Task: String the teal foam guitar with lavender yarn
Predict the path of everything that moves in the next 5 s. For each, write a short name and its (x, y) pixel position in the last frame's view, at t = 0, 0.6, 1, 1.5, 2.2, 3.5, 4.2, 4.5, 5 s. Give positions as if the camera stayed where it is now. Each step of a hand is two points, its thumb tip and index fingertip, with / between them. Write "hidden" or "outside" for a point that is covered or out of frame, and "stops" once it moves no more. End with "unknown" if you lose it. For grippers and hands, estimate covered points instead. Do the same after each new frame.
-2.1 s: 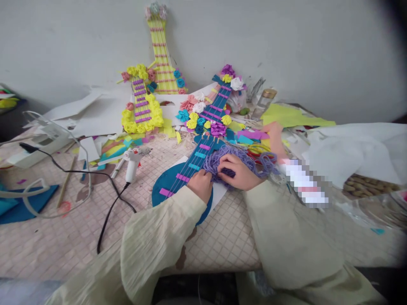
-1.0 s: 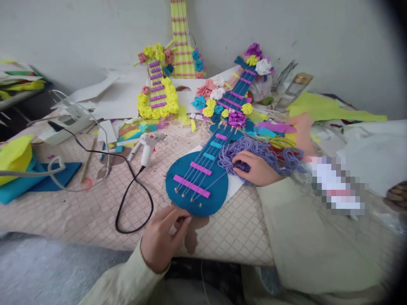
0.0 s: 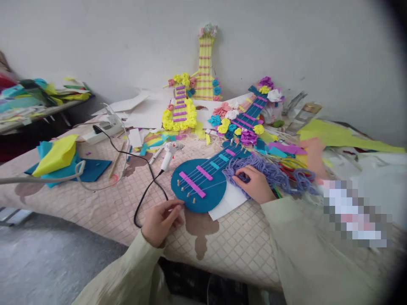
left hand: (182, 207)/(185, 204) (186, 206)/(196, 193) (187, 206)/(193, 198) (187, 208)/(191, 200) (187, 207)/(192, 197) (202, 213)/(206, 207) (230, 177)/(233, 177) stops

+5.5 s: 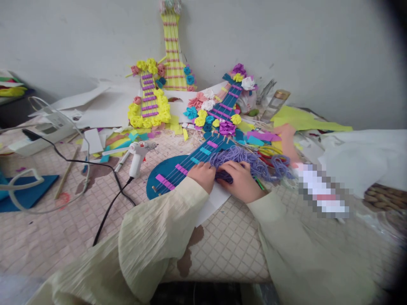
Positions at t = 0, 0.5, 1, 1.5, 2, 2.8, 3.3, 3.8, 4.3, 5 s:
left hand: (212, 174)/(212, 176) (212, 174)/(212, 176) (213, 173)/(213, 175) (212, 170)/(214, 172) (212, 170)/(215, 173) (216, 172)/(216, 167) (215, 170)/(215, 172) (215, 169)/(217, 170) stops
right hand: (220, 177)/(218, 172) (221, 175)/(219, 171) (221, 182)/(226, 193) (217, 168)/(224, 158) (230, 168)/(228, 156) (225, 172)/(227, 155) (223, 170)/(226, 156) (229, 169)/(226, 165) (227, 169)/(225, 170) (222, 172)/(222, 171)

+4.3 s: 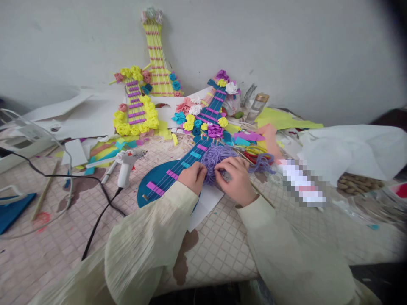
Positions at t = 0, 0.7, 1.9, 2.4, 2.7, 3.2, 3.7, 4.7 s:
left hand: (204, 170)/(205, 173) (202, 170)/(207, 172) (201, 176)/(203, 170) (202, 178)/(204, 175) stops
right hand: (216, 171)/(214, 172) (212, 174)/(212, 174) (209, 170)/(207, 172) (208, 175)/(208, 175) (207, 174)/(207, 176) (213, 175)/(213, 176) (213, 178)/(211, 181) (214, 174)/(214, 175)

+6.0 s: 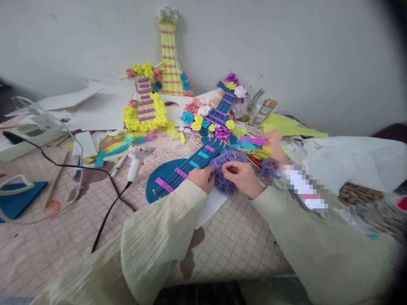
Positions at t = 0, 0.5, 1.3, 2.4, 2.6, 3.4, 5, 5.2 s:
lavender yarn bundle: (229, 168) (228, 168) (228, 168) (231, 172) (232, 172) (234, 173) outside (348, 240)
left hand: (212, 177)/(213, 175) (219, 180)/(216, 177) (217, 179)/(217, 181) (218, 178)/(218, 179) (219, 177)/(218, 178) (224, 184)/(227, 177) (141, 268)/(156, 258) (127, 223)/(131, 202)
right hand: (223, 173)/(222, 174) (225, 176)/(224, 177) (228, 178)/(228, 181) (225, 182)/(228, 184) (227, 178)/(229, 181) (241, 179)/(242, 181) (406, 178)/(390, 201) (340, 178)/(331, 188)

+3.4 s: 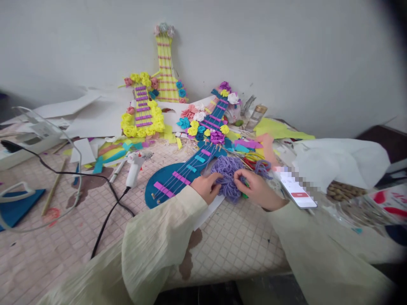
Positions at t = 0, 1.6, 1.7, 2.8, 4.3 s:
lavender yarn bundle: (229, 175) (406, 263) (320, 228) (233, 151) (243, 148)
left hand: (219, 186)/(223, 179) (143, 263)/(157, 254) (129, 224)/(132, 205) (222, 148)/(222, 150) (195, 99)/(205, 121)
right hand: (235, 181)/(236, 182) (367, 175)/(360, 195) (314, 176)/(310, 186) (244, 153)/(233, 108) (244, 147)/(226, 143)

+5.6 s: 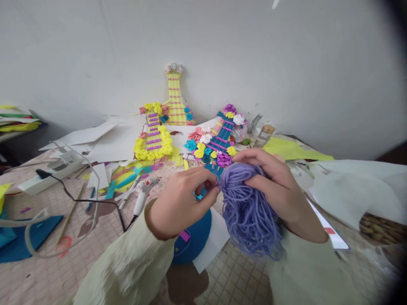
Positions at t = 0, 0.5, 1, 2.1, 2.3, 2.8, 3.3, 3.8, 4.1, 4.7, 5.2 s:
lavender yarn bundle: (249, 208) (217, 200) (220, 208) (227, 214) (232, 213) (233, 201) (229, 201) (223, 216) (231, 220) (228, 213) (230, 205)
left hand: (217, 188)/(217, 192) (217, 181)/(216, 187) (222, 191)/(219, 194) (221, 190)/(220, 195) (221, 191)/(219, 195) (220, 186)/(216, 191) (219, 188)/(220, 189) (216, 183)/(218, 183) (217, 185)/(221, 185) (227, 190)/(223, 181) (223, 187)/(219, 181)
right hand: (245, 175)/(233, 161) (230, 182)/(223, 182) (223, 192)/(224, 188) (236, 181)/(231, 184) (247, 175)/(243, 171) (253, 167)/(249, 166) (253, 172)/(243, 171) (223, 187)/(215, 179) (231, 198)/(223, 187) (240, 182)/(235, 178) (241, 176)/(240, 174)

